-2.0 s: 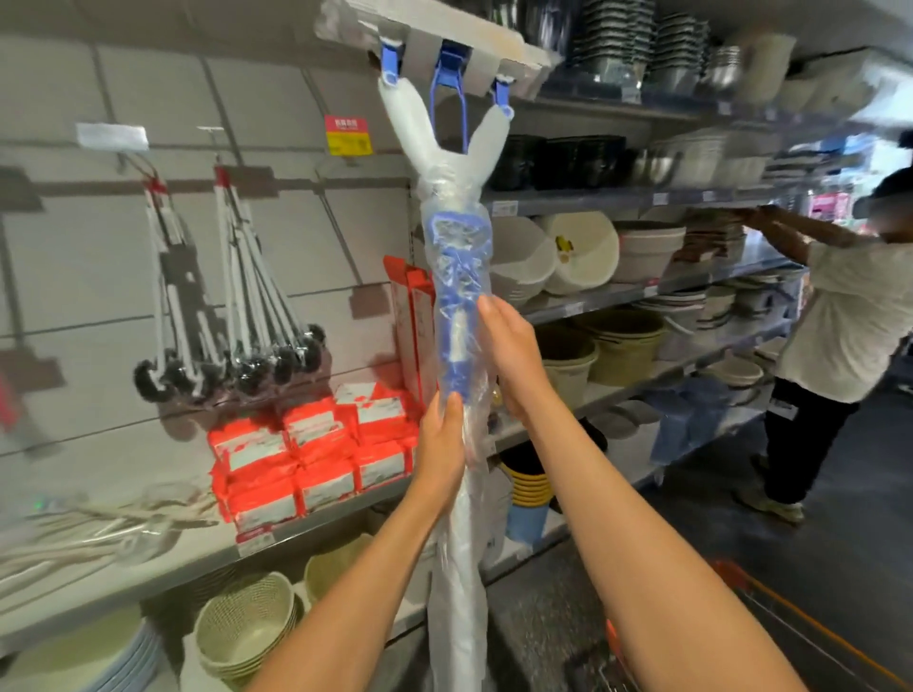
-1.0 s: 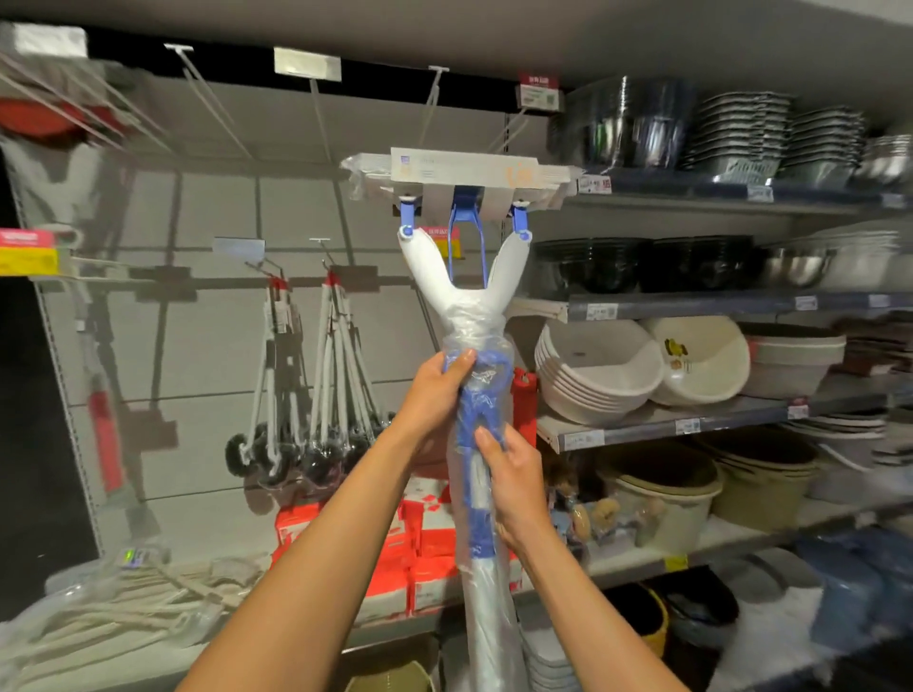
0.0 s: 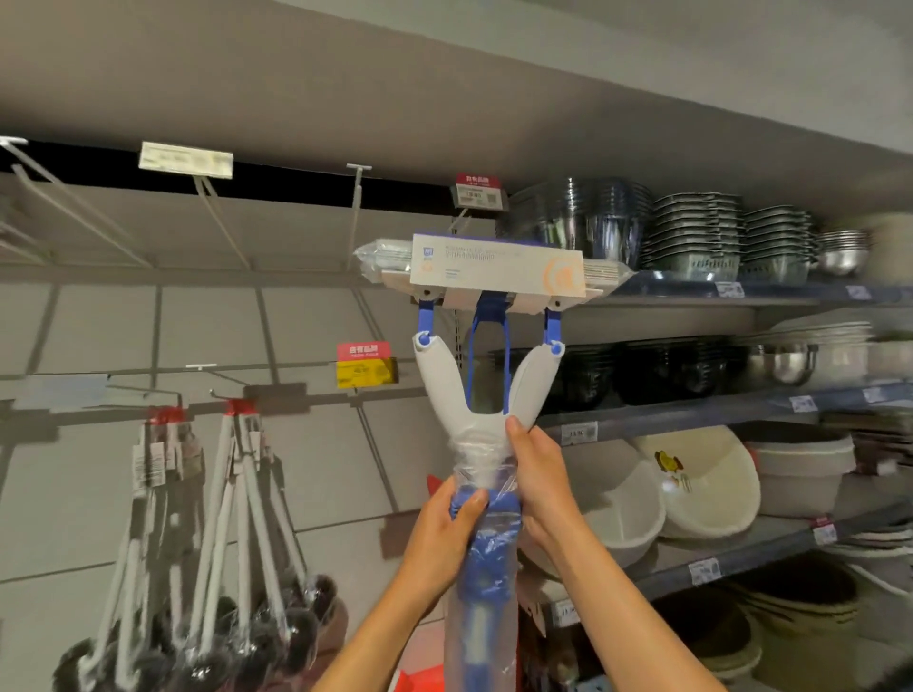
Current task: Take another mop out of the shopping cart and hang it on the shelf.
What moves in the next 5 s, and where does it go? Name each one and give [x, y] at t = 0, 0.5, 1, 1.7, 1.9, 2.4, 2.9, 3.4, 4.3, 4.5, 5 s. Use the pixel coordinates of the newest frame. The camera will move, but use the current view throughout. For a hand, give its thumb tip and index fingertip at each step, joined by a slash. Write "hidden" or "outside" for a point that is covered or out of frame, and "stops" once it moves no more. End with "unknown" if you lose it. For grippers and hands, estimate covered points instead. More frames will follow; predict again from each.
blue and white sponge mop in plastic wrap: [481, 649] [527, 543] [490, 527] [483, 516] [495, 497] [496, 470] [493, 454] [492, 448] [489, 453] stops
left hand: [489, 486]/[492, 467] [487, 439]/[493, 436] [455, 392]/[457, 386] [460, 371]/[459, 368] [466, 361]/[455, 347] [458, 350]/[440, 327] [459, 334]/[443, 311] [459, 329]/[439, 308] [451, 335]/[434, 317] stops
right hand: [508, 421]/[494, 424] [519, 431]/[512, 432] [492, 396]/[481, 397] [504, 363]/[501, 356] [506, 358]/[509, 349] [501, 350]/[505, 339] [499, 335]/[503, 326] [499, 331]/[505, 321] [492, 334]/[494, 327] [487, 330]/[489, 324] [488, 333]/[486, 330]

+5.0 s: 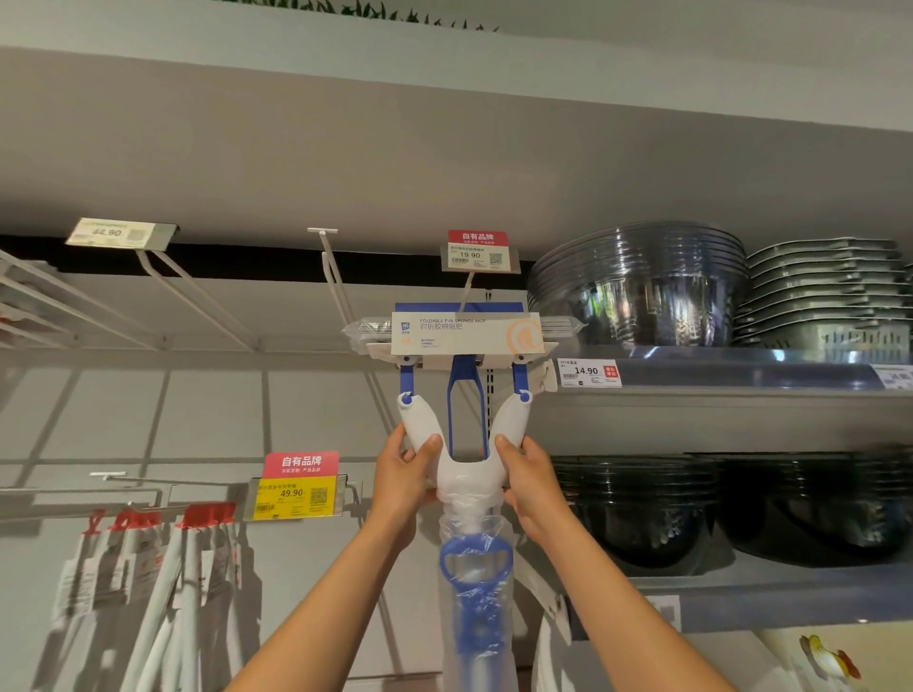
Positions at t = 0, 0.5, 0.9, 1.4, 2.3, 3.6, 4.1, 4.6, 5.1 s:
blue and white sponge mop in plastic wrap: [478, 631] [471, 636] [471, 623] [469, 622] [459, 594] [447, 587] [447, 609] stops
left hand: [435, 436]/[423, 417] [431, 445]/[421, 428] [429, 446]/[431, 448] [442, 479]/[442, 473] [438, 474]/[441, 473] [419, 478]/[432, 477] [422, 511]/[410, 485] [414, 642]/[401, 569] outside
right hand: [496, 439]/[495, 434] [490, 450]/[491, 443] [484, 449]/[484, 446] [482, 450]/[479, 454] [465, 481]/[460, 484] [458, 477]/[450, 477] [454, 487]/[467, 466] [462, 619]/[498, 552] outside

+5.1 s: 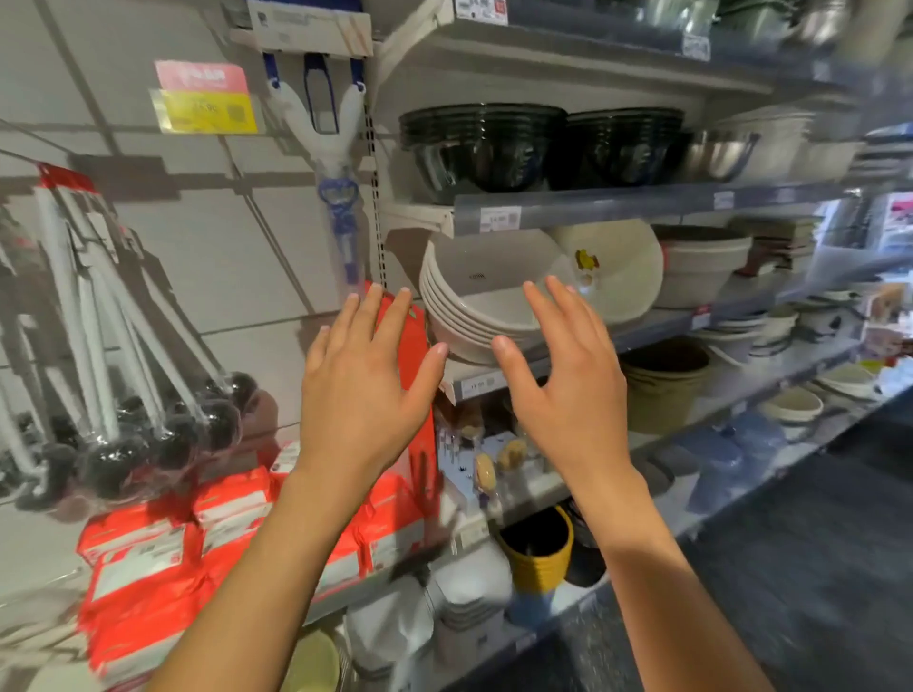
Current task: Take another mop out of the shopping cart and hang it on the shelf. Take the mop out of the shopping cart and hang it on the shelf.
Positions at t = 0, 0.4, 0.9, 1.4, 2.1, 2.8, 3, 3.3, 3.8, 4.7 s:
left hand: [439, 343]/[402, 291] [491, 509]/[458, 408] unknown
right hand: [501, 333]/[526, 281] [591, 530]/[640, 441] unknown

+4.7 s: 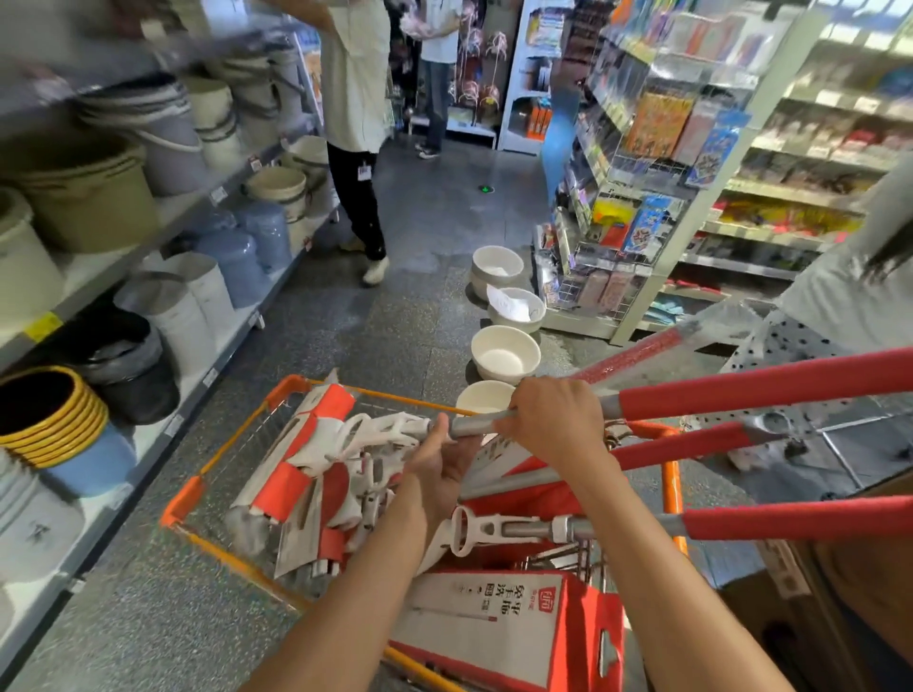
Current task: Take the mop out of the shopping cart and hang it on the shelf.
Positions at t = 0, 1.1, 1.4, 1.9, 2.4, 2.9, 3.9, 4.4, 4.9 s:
red-handled sponge mop with grey shaft: [535, 415] [461, 416] [155, 480] hidden hidden hidden hidden hidden hidden
left hand: [446, 416]/[478, 425] [220, 373]/[240, 367] outside unknown
right hand: [498, 410]/[525, 402] [370, 382]/[346, 338] [167, 397]/[141, 360] outside unknown

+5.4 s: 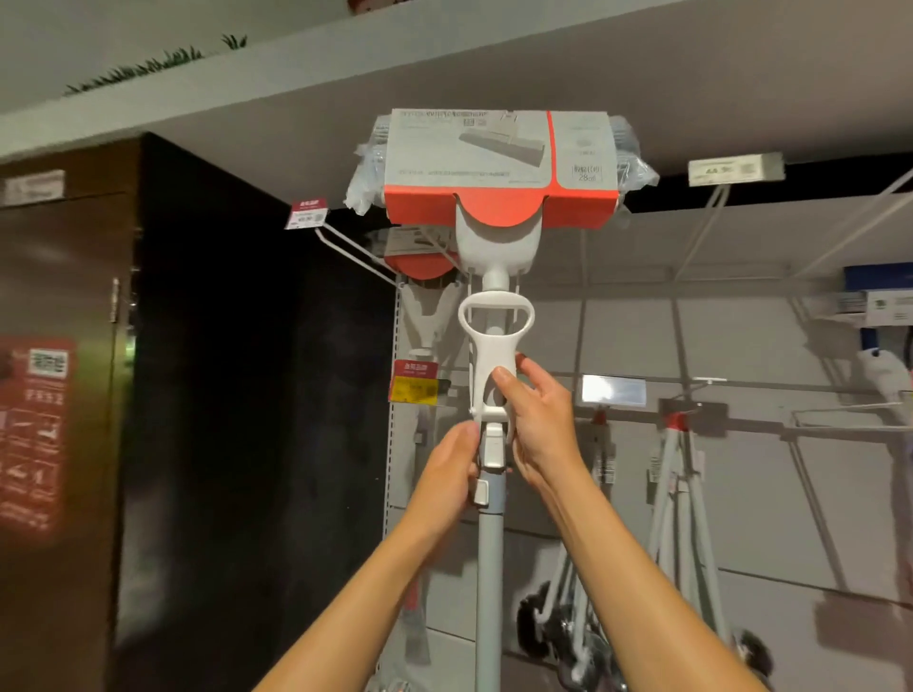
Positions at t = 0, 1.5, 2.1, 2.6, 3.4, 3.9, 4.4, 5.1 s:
red-handled sponge mop with grey shaft: [489, 585] [378, 464] [387, 421] [405, 421] [425, 419] [411, 415] [430, 411] [442, 418]
left hand: [475, 420]/[500, 426] [333, 331]/[327, 300] [338, 299]/[333, 270] [350, 296]/[346, 267] [379, 306]/[368, 277] [369, 308]/[358, 276] [387, 316]/[377, 285] [406, 330]/[400, 302]
right hand: [491, 373]/[502, 352] [345, 312]/[345, 301] [347, 283]/[339, 272] [356, 283]/[345, 269] [391, 296]/[405, 270] [381, 300]/[389, 272] [396, 309]/[408, 284] [417, 323]/[428, 300]

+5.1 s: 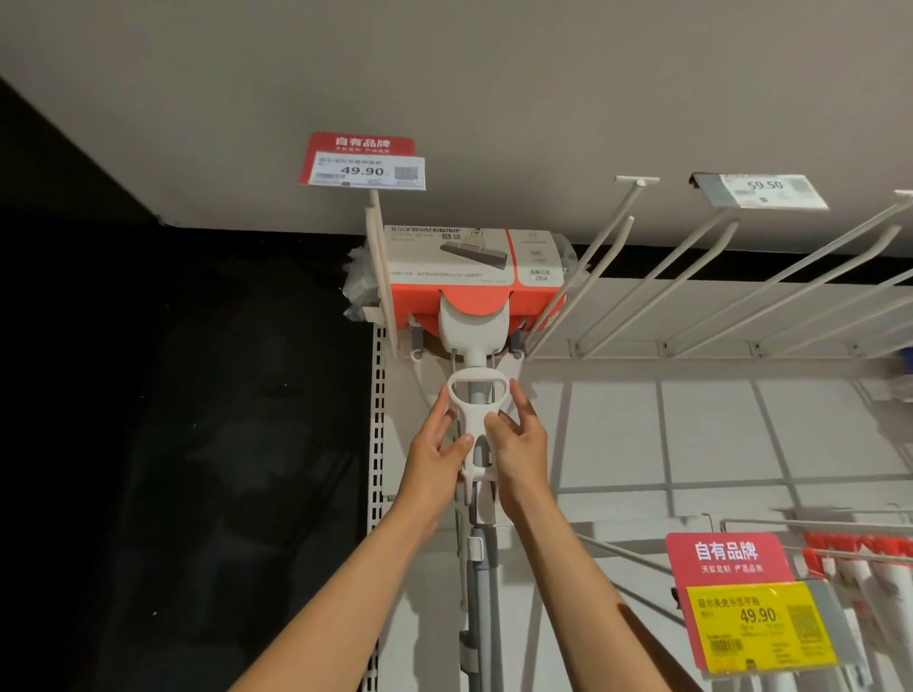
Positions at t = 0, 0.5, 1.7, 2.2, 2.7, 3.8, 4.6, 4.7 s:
red-handled sponge mop with grey shaft: [482, 592] [484, 597] outside outside hidden hidden hidden hidden
left hand: [468, 438]/[446, 385] [449, 413]/[456, 388] outside unknown
right hand: [490, 423]/[504, 381] [494, 422]/[509, 389] outside unknown

